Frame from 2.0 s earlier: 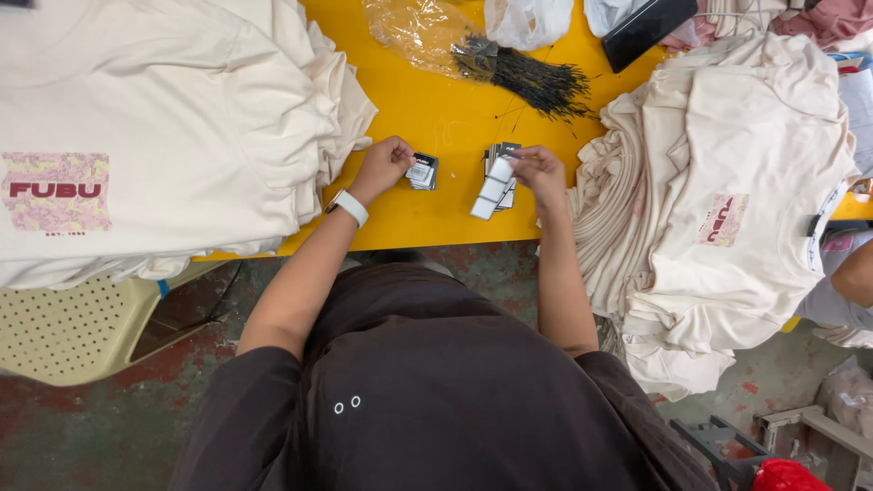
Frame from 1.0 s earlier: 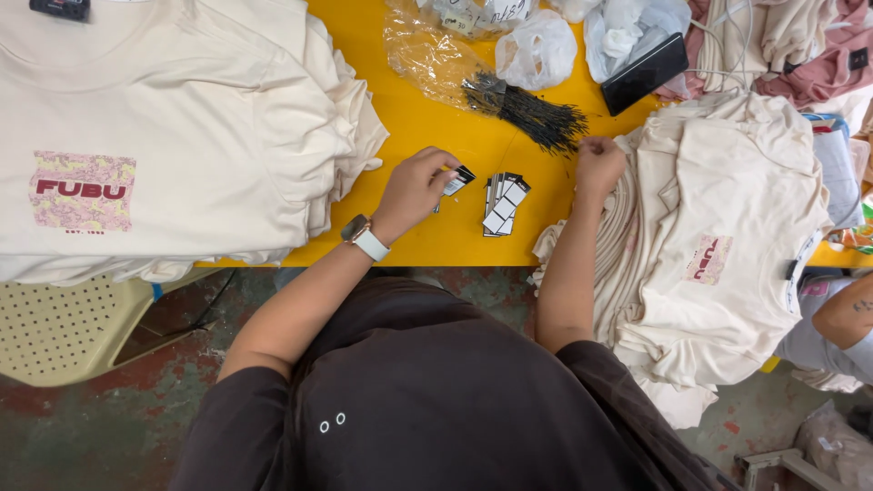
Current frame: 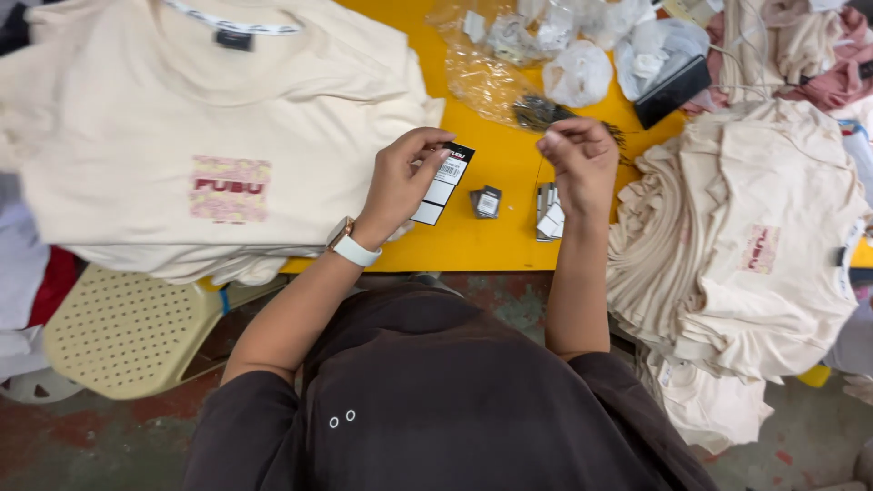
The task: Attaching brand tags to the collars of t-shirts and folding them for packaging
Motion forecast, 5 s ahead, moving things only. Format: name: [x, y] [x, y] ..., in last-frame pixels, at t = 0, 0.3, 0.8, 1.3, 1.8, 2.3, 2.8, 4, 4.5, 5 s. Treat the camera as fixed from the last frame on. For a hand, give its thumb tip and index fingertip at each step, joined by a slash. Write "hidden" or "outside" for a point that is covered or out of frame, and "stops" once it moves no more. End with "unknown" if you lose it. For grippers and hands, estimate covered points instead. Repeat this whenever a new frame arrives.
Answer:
long black and white brand tag: [441, 187] [304, 189] [203, 151] [103, 115] [191, 135] [179, 118] [179, 118] [179, 118] [179, 118] [188, 99]
small barcode tag: [452, 165] [200, 183] [140, 136] [96, 102] [62, 75] [14, 23] stops
black tag string: [542, 153] [370, 158] [269, 144] [293, 200] [281, 81] [258, 87] [279, 101] [280, 118] [267, 82] [206, 37]
left hand: [443, 152]/[452, 134] [331, 150]/[334, 133] [240, 153]/[248, 143] [217, 150]/[224, 154] [223, 47]/[227, 49] [220, 42]/[212, 46] [247, 132]/[236, 134] [228, 47]/[221, 48] [310, 138]/[313, 146] [222, 56]/[218, 50]
right hand: [551, 137]/[561, 126] [371, 157]/[374, 150] [276, 144]/[269, 145] [263, 115]/[266, 119] [275, 49]/[267, 35] [245, 48]/[236, 21] [245, 62]/[247, 24] [250, 58]/[237, 35] [209, 40]/[205, 28] [203, 27]/[191, 18]

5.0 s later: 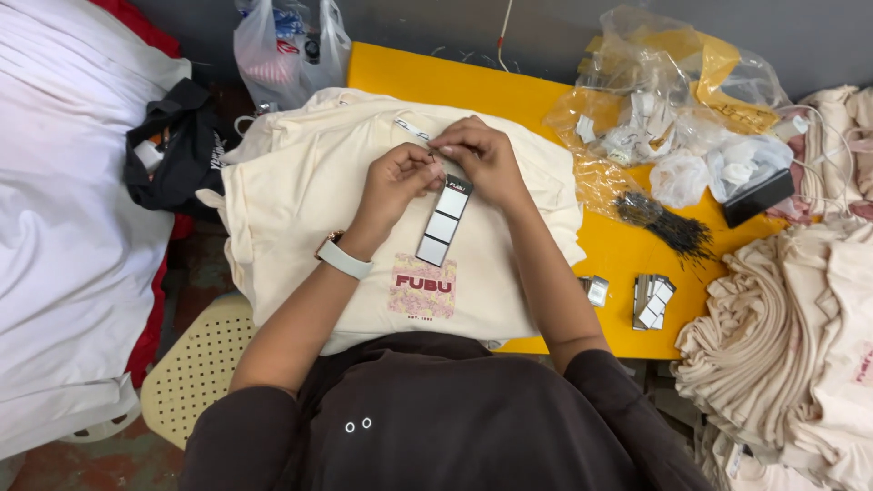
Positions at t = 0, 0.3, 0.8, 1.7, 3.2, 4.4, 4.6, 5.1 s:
cream FUBU t-shirt: [396, 225] [396, 225] [396, 225] [396, 225] [236, 439] [346, 475] [385, 479] [357, 473]
black tag string: [434, 155] [436, 156] [437, 158] [439, 175] hidden hidden hidden hidden
left hand: [438, 169]/[433, 163] [434, 168]/[432, 166] [437, 171]/[436, 168] [419, 186]/[416, 186] outside outside outside outside
right hand: [438, 149]/[432, 142] [439, 151]/[436, 142] [441, 151]/[437, 147] [486, 171]/[493, 143] [382, 231]/[412, 214] [414, 397]/[414, 360] [429, 391]/[432, 361] [398, 376]/[388, 359]

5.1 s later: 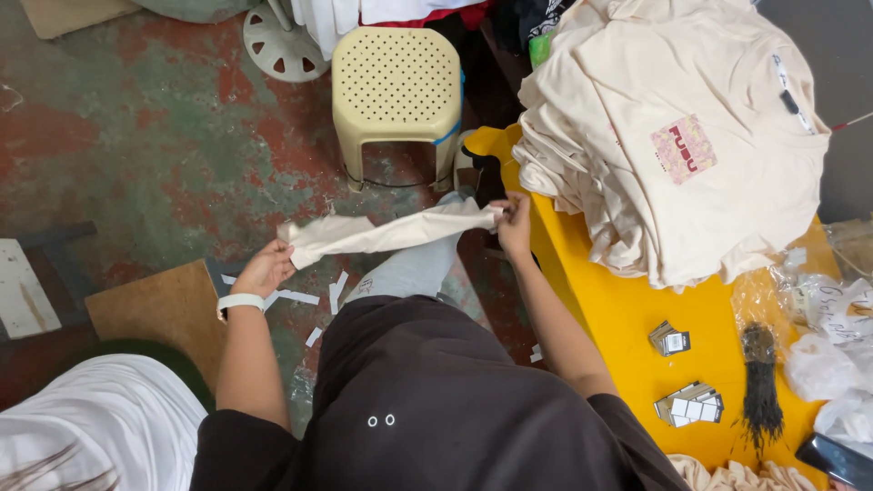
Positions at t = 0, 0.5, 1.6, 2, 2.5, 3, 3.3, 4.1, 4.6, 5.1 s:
cream FUBU t-shirt: [389, 232] [347, 128] outside [396, 64] stops
long black and white brand tag: hidden hidden hidden hidden hidden [692, 405] [692, 405] [698, 405] [735, 327] [736, 319]
small barcode tag: hidden hidden hidden hidden hidden [665, 338] [677, 341] [706, 381] [767, 334] [762, 322]
left hand: [296, 245]/[291, 246] [142, 113]/[126, 98] [257, 12]/[262, 8] [338, 148]/[343, 141] [595, 36]/[604, 14] [679, 151]/[693, 147] [707, 322]/[707, 322] [709, 375]/[708, 370] [761, 331]/[769, 328] [771, 369]/[775, 381]
right hand: [497, 211]/[509, 192] [542, 69]/[547, 33] [523, 13]/[515, 5] [451, 153]/[453, 146] [624, 205]/[640, 200] [670, 339]/[687, 344] [688, 346]/[696, 346] [737, 412]/[742, 415] [723, 377]/[717, 377] [761, 410]/[758, 409]

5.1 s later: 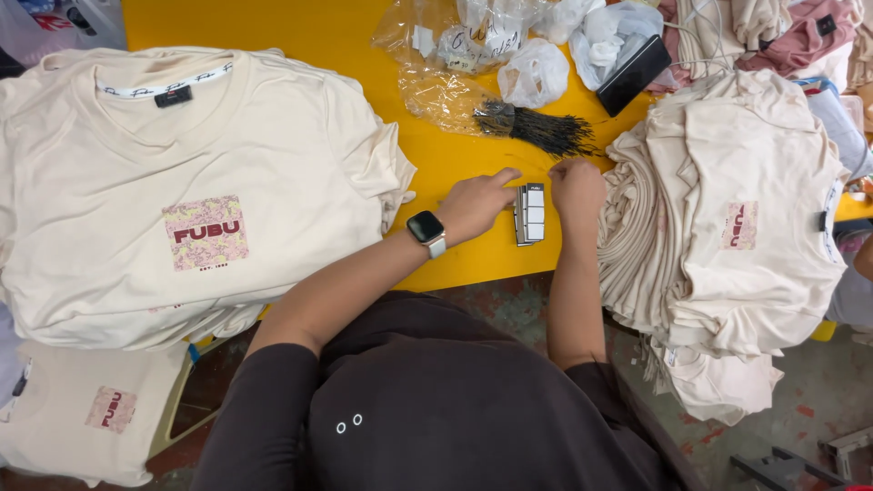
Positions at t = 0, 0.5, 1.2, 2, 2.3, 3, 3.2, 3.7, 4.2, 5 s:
long black and white brand tag: [432, 218] [409, 245] [178, 244] hidden hidden [190, 222] [210, 227] stops
small barcode tag: [435, 210] [404, 246] [165, 223] hidden hidden [188, 194] [213, 198] stops
black tag string: [559, 158] [483, 224] [198, 210] [174, 196] [156, 199] [223, 128] hidden hidden hidden [218, 151]
left hand: [492, 204]/[504, 206] [389, 241]/[401, 243] [177, 210]/[161, 188] [151, 208]/[160, 200] [131, 210]/[145, 209] [159, 161]/[151, 142] [196, 114]/[200, 105] [201, 85]/[212, 92] [208, 104]/[223, 104] [185, 124]/[179, 122]
right hand: [550, 175]/[549, 176] [468, 214]/[469, 207] [205, 213]/[200, 212] [178, 196]/[173, 196] [163, 195]/[144, 179] [215, 83]/[217, 74] [240, 97]/[244, 82] [229, 89]/[219, 67] [232, 100]/[217, 61] [208, 115]/[201, 80]

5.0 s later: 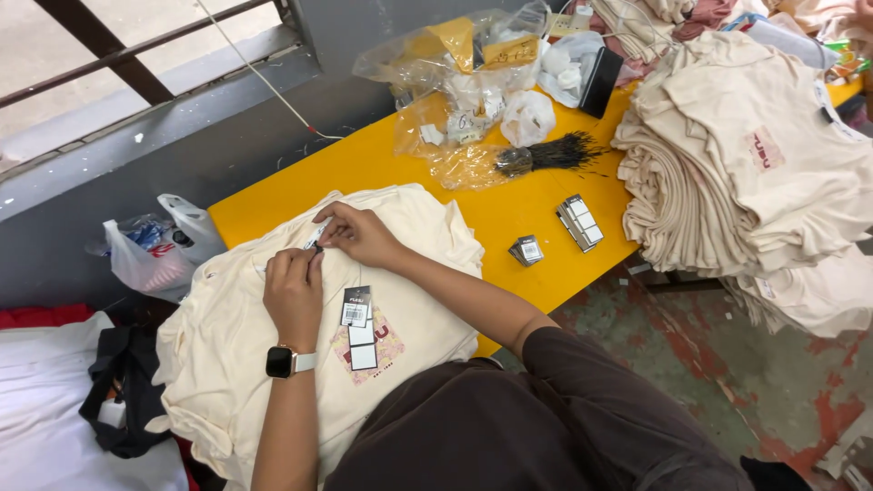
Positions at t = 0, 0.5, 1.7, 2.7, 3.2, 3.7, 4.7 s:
cream FUBU t-shirt: [327, 314] [327, 314] [327, 314] [327, 314] [327, 314] [327, 314] [311, 332]
long black and white brand tag: [360, 331] [360, 331] [360, 331] [330, 305] [329, 306] [325, 308] [324, 312]
small barcode tag: [355, 310] [355, 310] [355, 310] [319, 288] [316, 290] stops
black tag string: [341, 266] [352, 262] [346, 259] [286, 268] [283, 269] [281, 273] [291, 295]
left hand: [318, 254]/[313, 255] [318, 248]/[314, 248] [355, 304]/[378, 300] [294, 273]/[296, 268] [293, 274]/[296, 267] [296, 273]/[299, 267] [172, 423]/[178, 427]
right hand: [325, 243]/[315, 219] [321, 243]/[314, 226] [316, 254]/[302, 229] [289, 264]/[274, 259] [285, 266]/[274, 265] [283, 269]/[272, 270] [486, 273]/[499, 279]

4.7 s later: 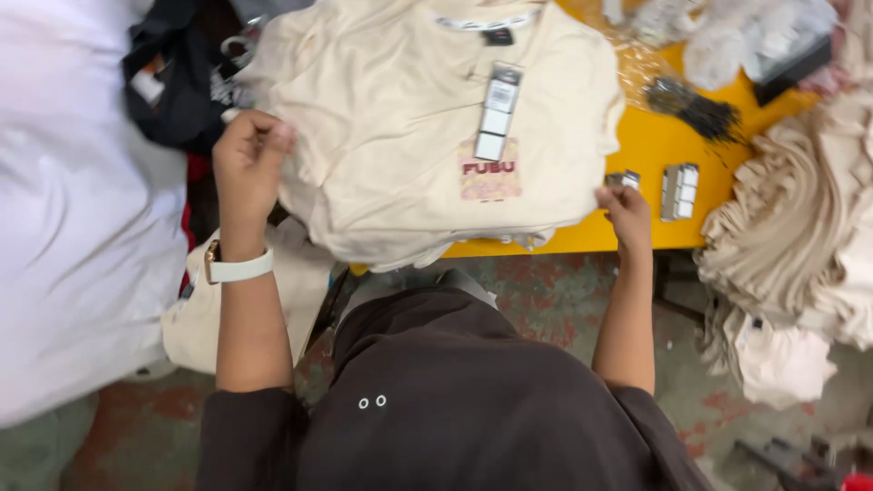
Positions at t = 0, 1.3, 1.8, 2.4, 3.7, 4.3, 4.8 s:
cream FUBU t-shirt: [443, 130] [254, 384] [358, 427] [217, 326] [277, 326] stops
small barcode tag: [628, 181] [628, 181] [628, 181] [628, 181] [638, 194] [656, 197] [686, 208]
long black and white brand tag: [685, 191] [685, 191] [685, 191] [685, 191] [685, 191] [689, 198] [709, 207]
right hand: [604, 184]/[609, 197] [462, 211]/[481, 204] [380, 308]/[366, 310] [325, 257]/[316, 259] [638, 187]/[644, 177] [684, 189]/[700, 168] [719, 191]/[723, 187]

